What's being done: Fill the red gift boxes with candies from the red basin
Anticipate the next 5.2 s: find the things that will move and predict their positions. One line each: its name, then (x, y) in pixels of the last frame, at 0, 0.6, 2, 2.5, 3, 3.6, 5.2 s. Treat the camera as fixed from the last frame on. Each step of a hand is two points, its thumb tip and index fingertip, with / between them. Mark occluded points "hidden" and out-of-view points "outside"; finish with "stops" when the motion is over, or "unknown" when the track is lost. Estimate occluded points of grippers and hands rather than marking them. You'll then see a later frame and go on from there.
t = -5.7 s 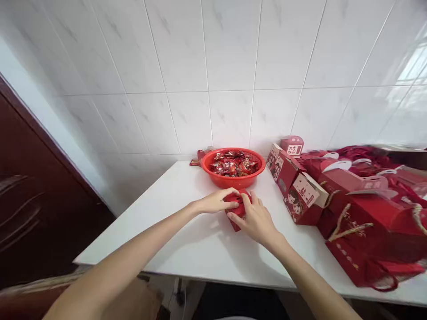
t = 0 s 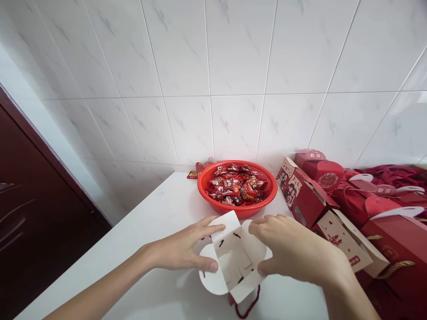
pinkish-red gift box with white label: (237, 260) (240, 258) (241, 247) stops
handful of red wrapped candies: hidden hidden hidden hidden hidden (251, 179) (263, 172)
left hand: (219, 270)/(223, 225) (221, 261)/(223, 225) unknown
right hand: (261, 267)/(250, 247) (267, 249)/(252, 231) (252, 181)/(251, 177) (244, 190)/(241, 179) (247, 168)/(246, 166) (246, 182)/(246, 176) (260, 167)/(259, 172)

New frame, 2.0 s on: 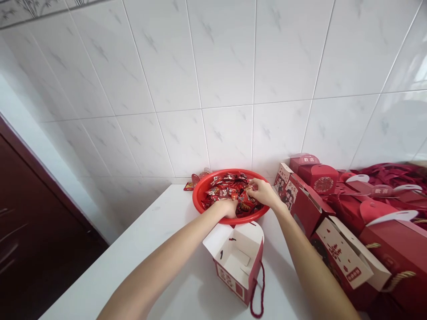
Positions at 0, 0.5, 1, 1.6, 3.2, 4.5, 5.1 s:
handful of red wrapped candies: hidden hidden hidden (246, 189) (257, 181) (255, 185) (248, 186)
right hand: (247, 191)/(247, 186) (241, 201)/(237, 189) (242, 178)/(241, 175) (241, 193)/(241, 186) (254, 177)/(254, 181) (251, 178)/(252, 180) (245, 183)/(245, 183)

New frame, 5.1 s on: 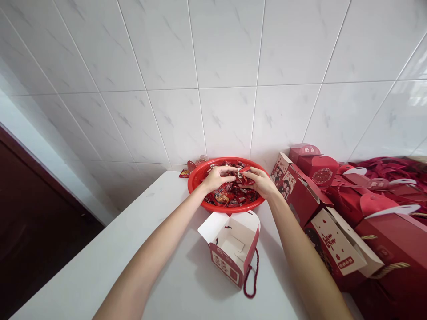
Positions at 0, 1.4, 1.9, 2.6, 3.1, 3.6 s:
handful of red wrapped candies: (246, 175) (258, 171) stops
left hand: (236, 178)/(240, 171) (244, 164)/(242, 170) (241, 162)/(241, 168) (248, 192)/(252, 187) (243, 175)/(239, 181) (217, 167)/(220, 167)
right hand: (242, 172)/(242, 172) (258, 165)/(260, 165) (256, 165)/(259, 165) (263, 165)/(267, 165) stops

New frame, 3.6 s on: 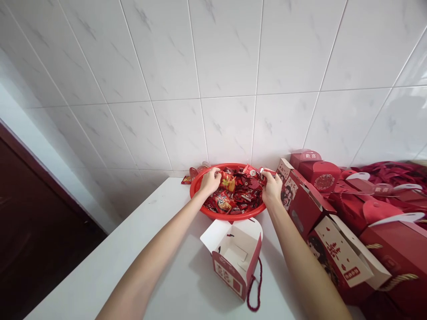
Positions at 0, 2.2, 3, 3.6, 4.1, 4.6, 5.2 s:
left hand: (218, 174)/(221, 173) (248, 203)/(254, 198) (241, 193)/(248, 194) (236, 177)/(241, 177) (241, 191)/(245, 193) (241, 185)/(243, 188) (243, 199)/(244, 198)

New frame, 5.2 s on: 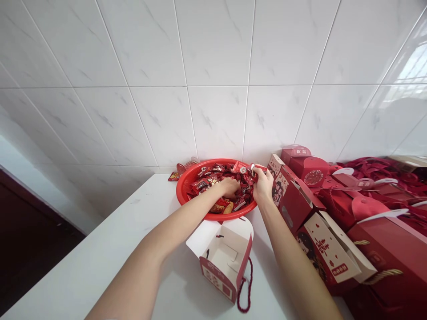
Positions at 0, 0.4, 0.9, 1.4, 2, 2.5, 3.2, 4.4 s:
pinkish-red gift box with white label: (225, 261) (225, 261) (227, 263) (226, 267) (223, 269) (227, 288) (228, 284) (246, 296)
handful of red wrapped candies: (249, 172) (250, 171) (252, 203) (216, 278) (216, 278) hidden hidden hidden
left hand: (233, 196)/(235, 196) (229, 196)/(227, 191) (218, 250)/(220, 251) (201, 286)/(198, 257) (197, 283)/(190, 251) outside/(211, 300) (220, 306)/(229, 261) (220, 282)/(237, 242)
right hand: (253, 167)/(257, 168) (255, 165)/(258, 165) (249, 199)/(245, 196) (222, 240)/(219, 251) (232, 257)/(226, 238) (237, 268)/(236, 230) (247, 262)/(255, 272) (268, 275)/(265, 254)

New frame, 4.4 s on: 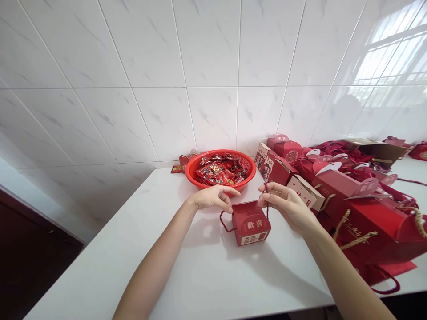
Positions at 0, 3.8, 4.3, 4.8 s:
pinkish-red gift box with white label: (250, 225) (296, 141) stops
right hand: (263, 194)/(260, 192) (198, 294)/(189, 286) unknown

